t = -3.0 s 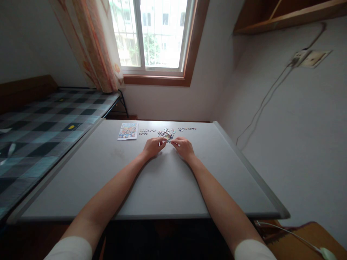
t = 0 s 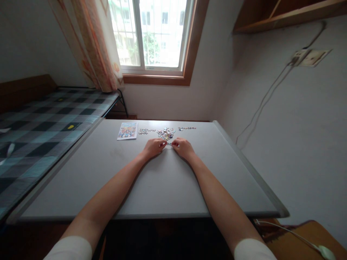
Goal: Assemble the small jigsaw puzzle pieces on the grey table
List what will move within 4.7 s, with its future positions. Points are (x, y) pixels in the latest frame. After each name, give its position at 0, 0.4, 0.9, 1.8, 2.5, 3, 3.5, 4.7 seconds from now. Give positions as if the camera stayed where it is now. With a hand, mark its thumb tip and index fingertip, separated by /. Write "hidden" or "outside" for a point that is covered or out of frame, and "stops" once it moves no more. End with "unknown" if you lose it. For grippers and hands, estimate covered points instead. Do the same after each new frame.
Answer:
light blue joined puzzle pieces: (169, 144) (169, 143) (169, 143) hidden hidden hidden hidden (185, 131)
right hand: (173, 145)/(172, 146) (172, 145)/(172, 146) (171, 145)/(172, 146) (176, 146)/(180, 144) (178, 140)/(186, 135) (179, 135)/(186, 130) stops

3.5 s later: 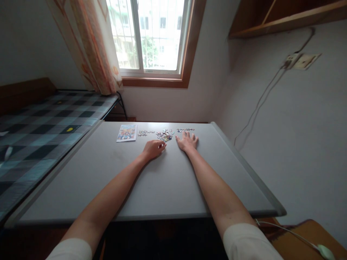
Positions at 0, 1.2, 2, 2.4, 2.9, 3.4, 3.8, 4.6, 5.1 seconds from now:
dark blue puzzle piece: hidden hidden hidden hidden hidden hidden hidden (172, 137) (167, 143)

